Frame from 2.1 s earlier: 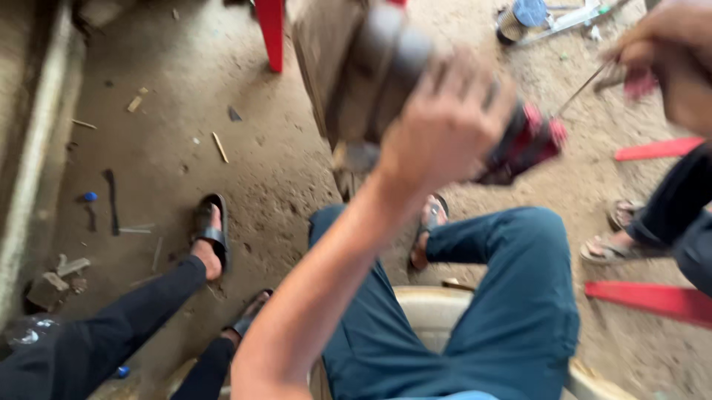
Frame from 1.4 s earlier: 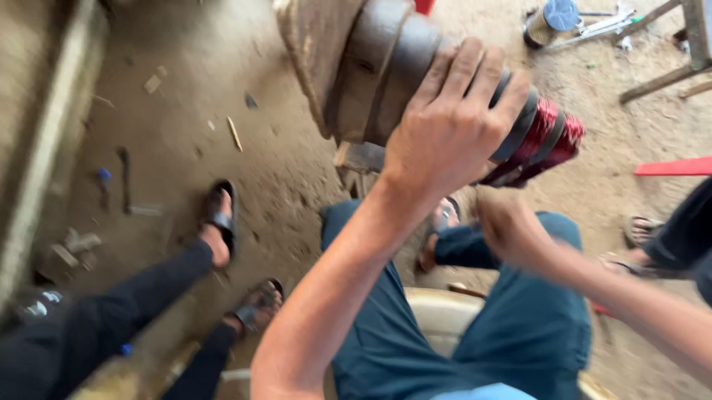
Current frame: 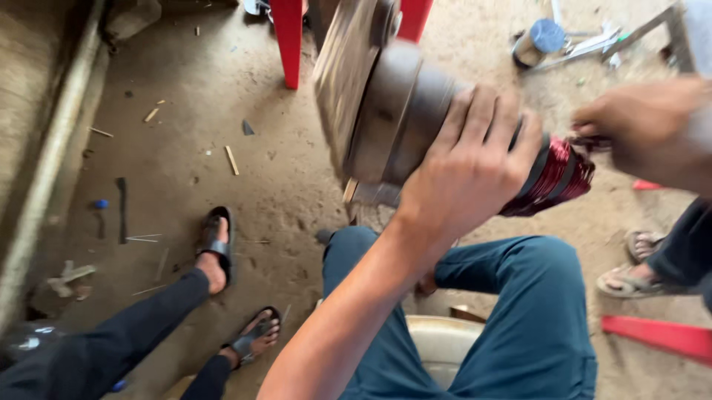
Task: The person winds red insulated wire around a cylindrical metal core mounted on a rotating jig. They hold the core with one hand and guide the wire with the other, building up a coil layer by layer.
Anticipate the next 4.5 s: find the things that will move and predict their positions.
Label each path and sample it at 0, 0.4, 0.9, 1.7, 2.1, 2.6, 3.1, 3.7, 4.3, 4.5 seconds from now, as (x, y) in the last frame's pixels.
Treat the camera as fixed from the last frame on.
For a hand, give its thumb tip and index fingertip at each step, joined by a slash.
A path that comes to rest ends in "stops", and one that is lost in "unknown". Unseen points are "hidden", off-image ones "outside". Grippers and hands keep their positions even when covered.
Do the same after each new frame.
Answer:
stepped winding form with wooden plate and red coils: (439, 133) (417, 118) (420, 112) (404, 131) (425, 154) (421, 140) (411, 118) (409, 140) (419, 105) (430, 142)
red wire strand with small guide: (586, 141) (476, 209) (629, 166) (569, 138) (545, 127) (552, 126) (653, 54) (633, 118) (584, 246) (625, 66)
left hand: (509, 138)/(515, 111) (490, 135)/(505, 97) (493, 141)/(508, 102) (476, 136)/(487, 105) (509, 162)/(510, 136) (498, 150)/(507, 124) (487, 139)/(503, 107) (498, 147)/(505, 118) (479, 115)/(502, 74) (503, 162)/(517, 131)
right hand: (609, 147)/(593, 131) (475, 210)/(467, 197) (636, 159)/(615, 160) (479, 199)/(471, 192) (551, 130)/(526, 115) (567, 144)/(551, 139) (617, 134)/(597, 121) (625, 131)/(611, 122) (571, 254)/(553, 230) (584, 139)/(571, 130)

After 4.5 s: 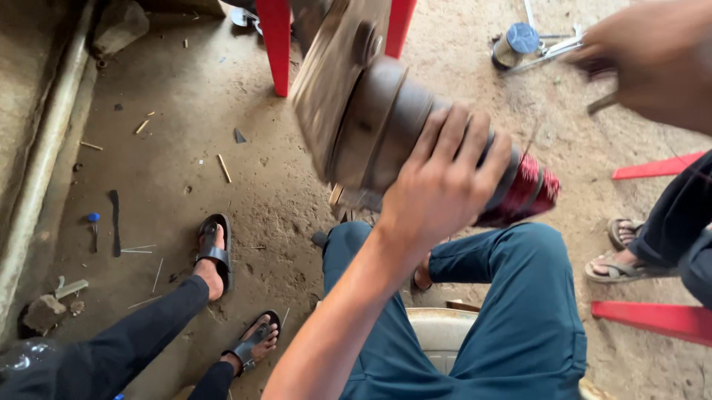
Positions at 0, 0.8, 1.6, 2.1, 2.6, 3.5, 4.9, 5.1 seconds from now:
stepped winding form with wooden plate and red coils: (417, 139) (415, 150) (396, 160) (418, 109) (386, 185) (434, 149) (354, 151) (356, 115)
red wire strand with small guide: (587, 67) (544, 110) (524, 201) (510, 269) (551, 231) (642, 148) hidden (431, 240)
left hand: (483, 154)/(493, 126) (489, 158)/(496, 132) (470, 168)/(473, 140) (479, 120)/(489, 86) (457, 195)/(467, 149) (428, 170)/(481, 105) (370, 171)/(398, 95) (365, 139)/(382, 56)
right hand: (556, 134)/(545, 126) (553, 125)/(537, 125) (493, 156)/(482, 142) (543, 256)/(516, 248) (450, 184)/(439, 175) (624, 137)/(606, 140) (433, 205)/(424, 200) (454, 244)/(440, 239)

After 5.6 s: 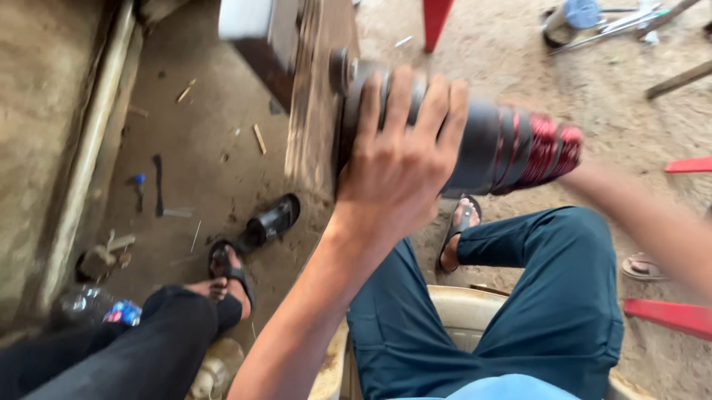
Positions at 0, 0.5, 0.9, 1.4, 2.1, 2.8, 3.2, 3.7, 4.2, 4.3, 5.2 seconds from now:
stepped winding form with wooden plate and red coils: (417, 131) (423, 107) (419, 107) (423, 119) (434, 108) (434, 106) (426, 119) (420, 127) (417, 126) (399, 114) (389, 117)
red wire strand with small guide: (511, 202) (592, 172) (459, 210) (461, 206) (467, 215) (492, 222) (442, 199) (442, 206) (443, 214) (443, 216) (451, 207)
left hand: (419, 151)/(454, 84) (421, 128)/(459, 52) (423, 121)/(464, 41) (432, 124)/(478, 47) (430, 130)/(473, 54) (448, 137)/(495, 50) (442, 188)/(522, 77) (541, 194)/(532, 112) (533, 192)/(495, 123) (515, 179)/(477, 114) (511, 164)/(492, 94)
right hand: (488, 121)/(477, 120) (621, 169)/(587, 172) (467, 229)/(459, 223) (478, 221)/(468, 213) (488, 226)/(467, 215) (501, 216)/(490, 216) (446, 197)/(445, 197) (416, 169)/(421, 143) (410, 177)/(414, 153) (427, 185)/(425, 173) (457, 196)/(449, 197)

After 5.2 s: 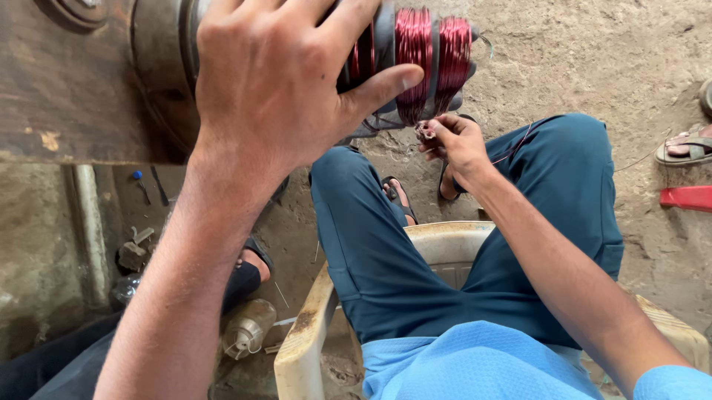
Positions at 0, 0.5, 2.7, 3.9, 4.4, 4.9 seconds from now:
stepped winding form with wooden plate and red coils: (228, 61) (231, 74) hidden hidden (336, 58) (273, 91)
red wire strand with small guide: (426, 133) (428, 132) (417, 163) (420, 183) (500, 78) outside
right hand: (430, 119)/(423, 121) (435, 116)/(426, 120) (423, 156)/(412, 162) (420, 190)/(420, 188) (528, 63)/(531, 109) outside

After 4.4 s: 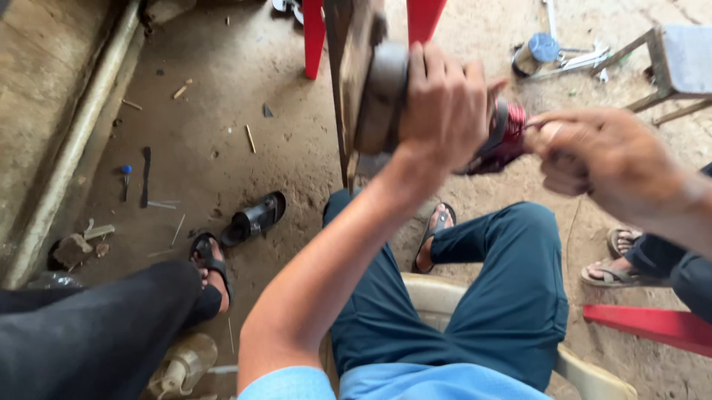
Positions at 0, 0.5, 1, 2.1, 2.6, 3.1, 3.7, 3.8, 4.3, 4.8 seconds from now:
stepped winding form with wooden plate and red coils: (423, 109) (388, 110) (379, 98) (393, 71) (396, 102) (398, 108) (402, 105) (413, 99) (411, 97) (392, 124)
red wire strand with small guide: (532, 136) (485, 78) hidden (431, 198) hidden hidden hidden hidden hidden hidden
left hand: (501, 83)/(462, 79) (404, 128)/(429, 63) (394, 115)/(423, 57) (402, 92)/(425, 32) (426, 90)/(449, 37) (445, 113)/(461, 70) (425, 105)/(448, 54) (425, 101)/(442, 76) (416, 108)/(432, 75) (402, 135)/(422, 95)
right hand: (549, 130)/(544, 155) (493, 85)/(497, 77) (431, 149)/(426, 141) (440, 209)/(434, 199) (418, 194)/(421, 195) (458, 164)/(448, 160) (421, 223)/(425, 222) (498, 186)/(499, 184) (481, 206)/(481, 201) (464, 223)/(462, 214)

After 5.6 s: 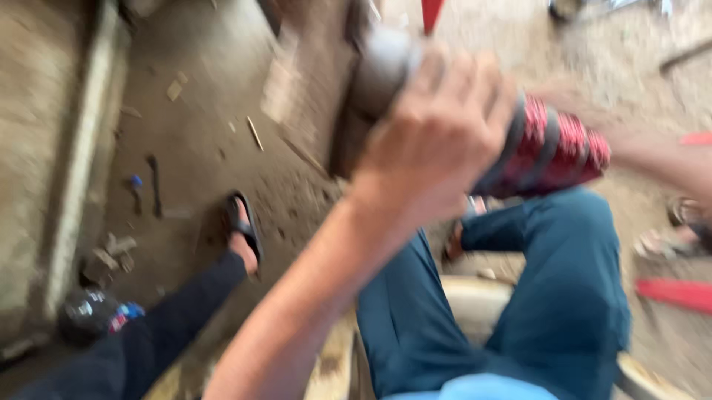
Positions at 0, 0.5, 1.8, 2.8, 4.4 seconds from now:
stepped winding form with wooden plate and red coils: (428, 117) (408, 124) (423, 83) (479, 77) hidden
red wire strand with small guide: hidden hidden (501, 225) (509, 209) (605, 104)
left hand: (456, 134)/(491, 72) (432, 142)/(464, 74) (438, 95)/(478, 19) (481, 84)/(509, 23) unknown
right hand: (487, 126)/(486, 109) (508, 67)/(505, 43) (524, 233)/(508, 220) (523, 216)/(513, 213) (525, 192)/(496, 178)

